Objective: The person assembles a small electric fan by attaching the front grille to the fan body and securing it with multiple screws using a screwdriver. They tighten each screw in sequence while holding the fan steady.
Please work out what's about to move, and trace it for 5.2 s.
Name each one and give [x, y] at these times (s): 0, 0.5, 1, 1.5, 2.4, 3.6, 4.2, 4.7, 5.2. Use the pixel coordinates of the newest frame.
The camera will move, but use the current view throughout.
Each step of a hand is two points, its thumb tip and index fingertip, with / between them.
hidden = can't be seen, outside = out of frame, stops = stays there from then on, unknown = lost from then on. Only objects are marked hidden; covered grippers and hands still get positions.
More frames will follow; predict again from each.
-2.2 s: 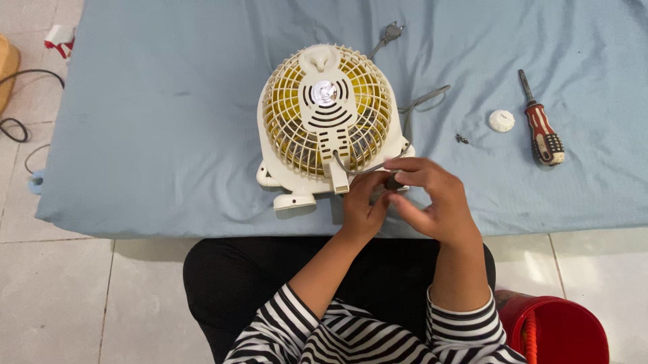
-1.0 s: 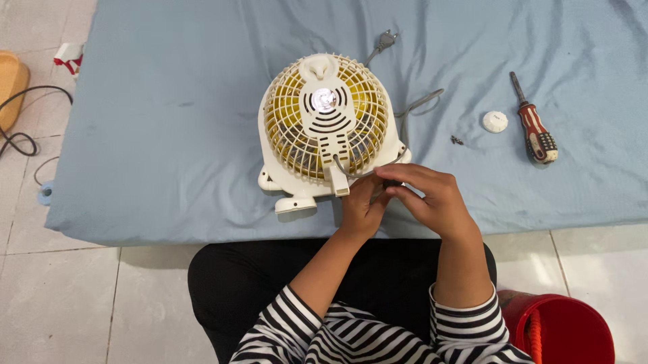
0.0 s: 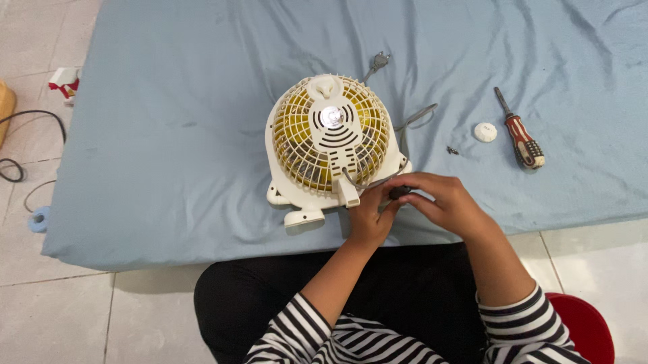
black and yellow screwdriver: [399, 192] [400, 195] [395, 199] [391, 200] [386, 201] hidden hidden [387, 193] [471, 192]
left hand: [402, 199]/[394, 180] [402, 201]/[396, 182] [394, 225]/[381, 195] [386, 237]/[374, 202] [384, 238]/[371, 203] [387, 238]/[371, 202] [384, 237]/[370, 203] [385, 240]/[370, 204] [392, 241]/[390, 195]
right hand: [400, 199]/[390, 179] [398, 199]/[398, 180] [404, 205]/[402, 190] [407, 199]/[415, 194] [406, 207]/[412, 207] [408, 199]/[416, 192] [409, 210]/[413, 207] [410, 196]/[411, 191] [480, 202]/[481, 187]

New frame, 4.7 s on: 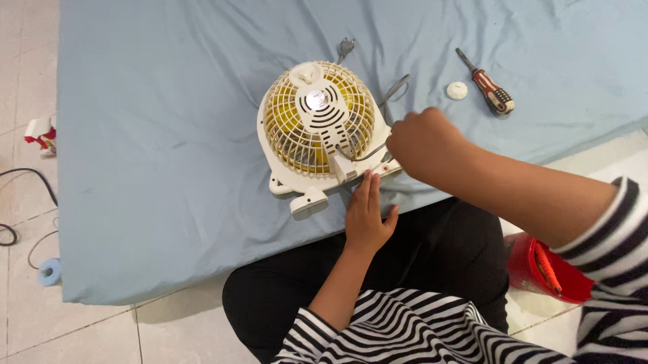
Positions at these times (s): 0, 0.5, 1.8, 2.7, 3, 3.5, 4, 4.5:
black and yellow screwdriver: [390, 159] [464, 139] [523, 133] [521, 125] [519, 124] [509, 126] [499, 118] [475, 130]
small dark screw: hidden hidden hidden [434, 117] [434, 117] [455, 137] [374, 178] [294, 219]
left hand: [395, 206]/[375, 175] [401, 206]/[390, 165] [446, 97]/[442, 97] [425, 124]/[427, 120] [427, 124]/[427, 123] [455, 147]/[452, 143] [365, 244]/[355, 247] [296, 228]/[291, 222]
right hand: [411, 156]/[411, 152] [473, 145]/[471, 133] [524, 140]/[528, 130] [524, 133]/[527, 126] [523, 133]/[525, 125] [513, 136]/[516, 128] [504, 134]/[508, 124] [483, 144]/[481, 133]

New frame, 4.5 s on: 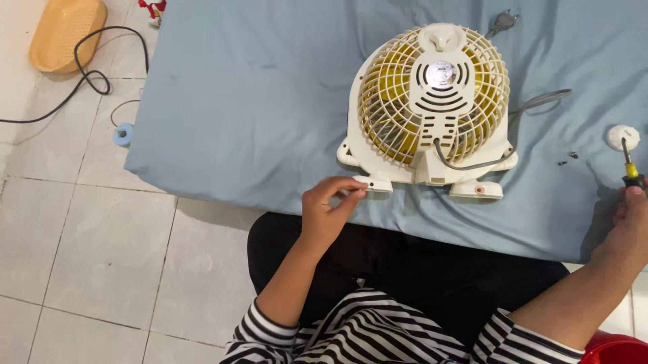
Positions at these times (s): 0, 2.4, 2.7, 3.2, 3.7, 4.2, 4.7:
black and yellow screwdriver: [632, 172] hidden hidden hidden hidden [632, 168] outside
left hand: [363, 194]/[361, 186] [367, 192]/[365, 187] [367, 193]/[365, 188] [360, 193]/[360, 188] [343, 158]/[339, 156] [550, 162]/[571, 146] [576, 214]/[590, 212]

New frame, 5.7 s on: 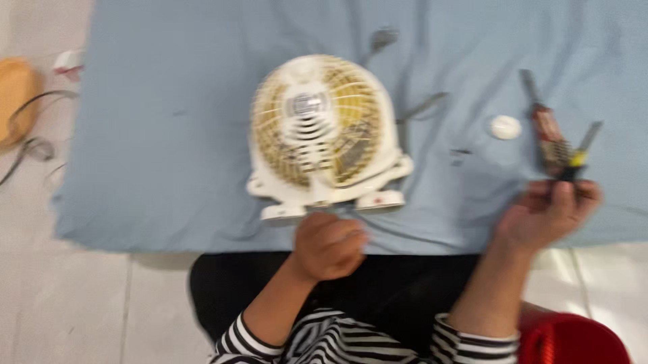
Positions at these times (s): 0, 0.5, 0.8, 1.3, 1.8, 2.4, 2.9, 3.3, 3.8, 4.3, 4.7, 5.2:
black and yellow screwdriver: [577, 160] [371, 220] [268, 216] [266, 216] [254, 212] [254, 217] [247, 216] [241, 215] hidden hidden hidden hidden
left hand: [359, 234]/[361, 229] [281, 221]/[272, 203] [273, 222]/[267, 210] [275, 224]/[265, 209] [274, 224]/[267, 210] [276, 225]/[271, 211] [276, 219]/[271, 208] [277, 219]/[269, 205] stops
right hand: [565, 186]/[585, 185] [381, 228]/[418, 210] [273, 222]/[275, 211] [271, 223]/[270, 209] [263, 221]/[253, 206] [259, 230]/[253, 212] [250, 228]/[228, 210] [250, 227]/[236, 208] [248, 227]/[242, 211] [255, 216]/[252, 206] [274, 213]/[273, 206] [264, 213]/[262, 203]

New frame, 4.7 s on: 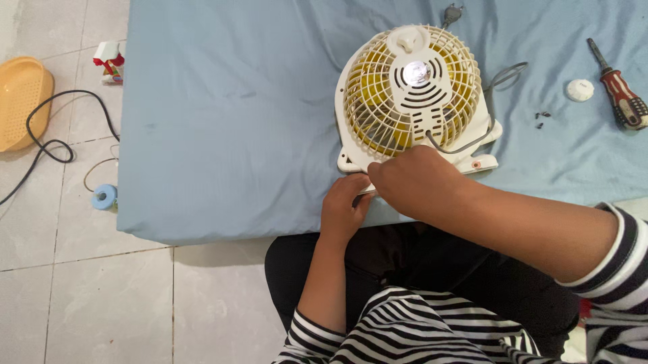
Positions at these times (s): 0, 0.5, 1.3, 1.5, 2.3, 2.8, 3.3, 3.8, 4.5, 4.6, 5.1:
left hand: [373, 194]/[369, 179] [373, 195]/[369, 178] [373, 194]/[369, 178] [373, 194]/[369, 178] [373, 192]/[369, 176] [371, 192]/[367, 177] [372, 195]/[367, 179] [372, 192]/[368, 178] [384, 187]/[370, 171] [388, 180]/[376, 167] [386, 187]/[385, 171]
right hand: [394, 185]/[392, 177] [385, 184]/[381, 176] [392, 185]/[364, 178] [383, 190]/[386, 176] [388, 183]/[383, 173] [380, 185]/[369, 174] [397, 186]/[394, 176] [390, 193]/[371, 185] [374, 186]/[379, 171] [373, 185]/[381, 169] [375, 189]/[371, 171]

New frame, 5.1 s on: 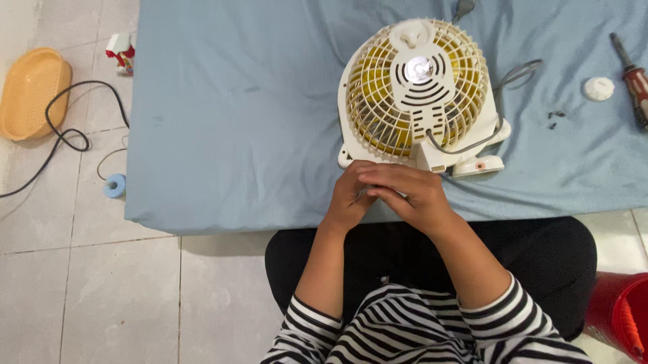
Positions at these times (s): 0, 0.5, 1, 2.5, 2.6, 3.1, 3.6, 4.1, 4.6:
black and yellow screwdriver: [376, 182] [378, 181] [377, 181] [375, 184] [376, 183] [378, 185] [378, 179] [383, 183] [389, 180]
left hand: [384, 190]/[383, 174] [379, 187]/[377, 168] [374, 191]/[375, 167] [371, 194]/[367, 174] [371, 194]/[366, 174] [374, 192]/[366, 175] [374, 191]/[368, 176] [375, 191]/[369, 173] [383, 194]/[373, 178]
right hand: [369, 191]/[365, 174] [378, 188]/[370, 170] [369, 191]/[377, 173] [378, 191]/[370, 172] [374, 191]/[372, 172] [379, 196]/[381, 177] [374, 187]/[377, 173] [381, 194]/[380, 172] [386, 187]/[387, 170]

